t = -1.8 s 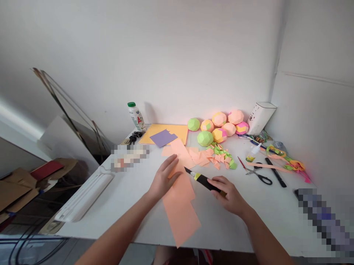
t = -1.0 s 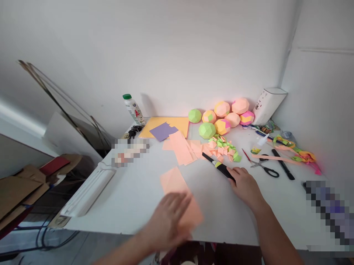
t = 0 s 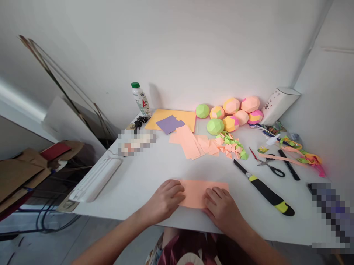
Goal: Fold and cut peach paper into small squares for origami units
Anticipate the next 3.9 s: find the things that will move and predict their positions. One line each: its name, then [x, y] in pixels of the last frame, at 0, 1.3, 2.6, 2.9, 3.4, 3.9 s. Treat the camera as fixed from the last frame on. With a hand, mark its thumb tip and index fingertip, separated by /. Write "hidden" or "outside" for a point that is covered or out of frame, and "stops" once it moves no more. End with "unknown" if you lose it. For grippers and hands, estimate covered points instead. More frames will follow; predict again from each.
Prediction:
peach paper sheet: [200, 194] [197, 190] stops
left hand: [178, 195]/[184, 200] [196, 228]/[188, 200] [184, 217]/[185, 201] [182, 218]/[184, 201] stops
right hand: [204, 204]/[203, 200] [190, 195]/[191, 201] [187, 195]/[191, 202] [186, 194]/[192, 202] [187, 196]/[196, 204] [189, 194]/[188, 201]

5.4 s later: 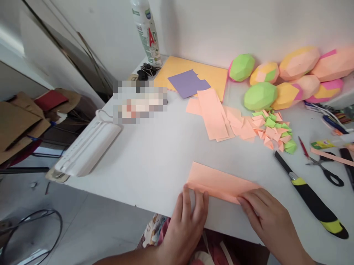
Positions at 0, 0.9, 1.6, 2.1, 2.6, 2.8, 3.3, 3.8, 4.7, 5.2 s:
peach paper sheet: [222, 185] [224, 188] [221, 191] [222, 192] [224, 192] [228, 194] [227, 193] [225, 193] stops
left hand: [197, 213]/[205, 193] [200, 213]/[214, 196] [198, 209]/[215, 198] [211, 219]/[223, 203] [217, 224]/[232, 206] [238, 241]/[234, 210] [230, 208]/[247, 217] [229, 247]/[256, 221] [230, 255]/[259, 223] [229, 255]/[257, 223]
right hand: [243, 199]/[239, 199] [252, 208]/[254, 214] [264, 213]/[263, 205] [266, 216]/[288, 203] [269, 221]/[292, 205] [269, 222]/[290, 205] [270, 224]/[291, 208] [270, 225]/[287, 208] [264, 222]/[267, 219] [264, 223]/[267, 214]

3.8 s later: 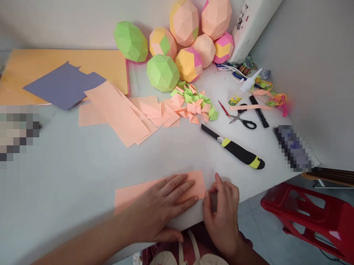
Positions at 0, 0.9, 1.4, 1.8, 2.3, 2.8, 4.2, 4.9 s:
peach paper sheet: [160, 192] [161, 193] [161, 193] [161, 193] [161, 193] [161, 192] [163, 192] [167, 189]
left hand: [181, 238]/[198, 198] [181, 248]/[200, 198] [181, 248]/[200, 199] [180, 248]/[201, 200] [182, 247]/[201, 197] [182, 245]/[200, 199] [172, 246]/[191, 204] [100, 262]/[112, 241]
right hand: [210, 193]/[214, 173] [205, 194]/[208, 189] [205, 195]/[207, 184] [207, 196]/[209, 182] [204, 192]/[212, 170] [204, 192]/[212, 170] [205, 191]/[211, 171] [201, 191]/[212, 168]

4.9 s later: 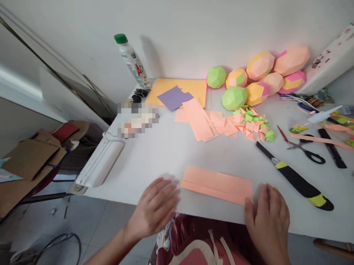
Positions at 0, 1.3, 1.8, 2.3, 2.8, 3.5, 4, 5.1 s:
black and yellow utility knife: [291, 175] [291, 175] [291, 175] [291, 175] [291, 175] [291, 175] [291, 175] [272, 225]
peach paper sheet: [217, 185] [218, 183] [215, 183] [215, 182] [215, 182] [213, 174] [212, 168] [212, 163]
left hand: [175, 206]/[184, 197] [203, 217]/[196, 191] [189, 204]/[186, 186] [191, 199]/[189, 185] [195, 195]/[189, 185] [197, 199]/[189, 195] [214, 225]/[221, 204] [223, 182]/[225, 167]
right hand: [249, 199]/[265, 182] [228, 204]/[217, 197] [199, 199]/[189, 185] [203, 195]/[193, 185] [242, 209]/[228, 200] [245, 214]/[239, 193] [223, 160]/[223, 157] [298, 251]/[281, 228]

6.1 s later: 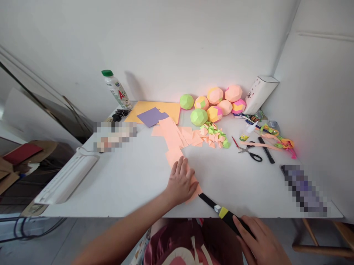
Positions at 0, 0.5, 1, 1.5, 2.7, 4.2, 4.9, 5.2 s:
black and yellow utility knife: [228, 217] [224, 213] [218, 201] [216, 199] [213, 195] [201, 163] [220, 169] [224, 168]
peach paper sheet: [184, 174] [183, 174] [184, 174] [186, 177] [187, 184] [188, 186] stops
narrow peach paper strip: hidden hidden hidden hidden hidden hidden [187, 172] [140, 143]
left hand: [195, 180]/[192, 173] [197, 181]/[192, 163] [198, 181]/[192, 164] [200, 188]/[194, 167] [199, 186]/[190, 161] [196, 185]/[189, 159] [187, 169]/[191, 168] [140, 139]/[142, 143]
right hand: [243, 236]/[233, 218] [238, 230]/[229, 215] [230, 212]/[222, 201] [229, 211]/[220, 199] [223, 206]/[215, 195] [207, 170]/[203, 162] [227, 178]/[224, 169] [233, 177]/[229, 170]

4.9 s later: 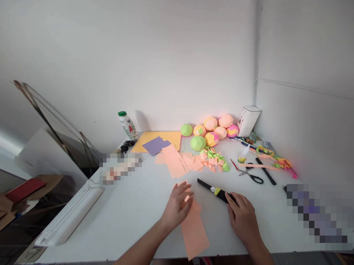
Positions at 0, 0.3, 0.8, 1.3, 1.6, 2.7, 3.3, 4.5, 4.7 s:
black and yellow utility knife: [221, 194] [226, 193] [234, 196] stops
peach paper sheet: [191, 221] [191, 221] [191, 221] [187, 221] [192, 218] [191, 208] [188, 207] stops
narrow peach paper strip: [189, 200] [144, 172] [195, 205] [266, 176] [263, 181] stops
left hand: [189, 196]/[193, 195] [144, 169]/[145, 172] [195, 200]/[204, 194] [183, 252]/[193, 238] [187, 239]/[196, 241] [183, 222]/[190, 222] [186, 219]/[188, 211] stops
right hand: [229, 204]/[225, 194] [235, 203]/[230, 194] [197, 207]/[194, 187] [266, 171]/[271, 164] [213, 248]/[206, 216] [196, 194]/[194, 192] [199, 199]/[192, 197] [197, 198]/[190, 192] [197, 198]/[190, 192]

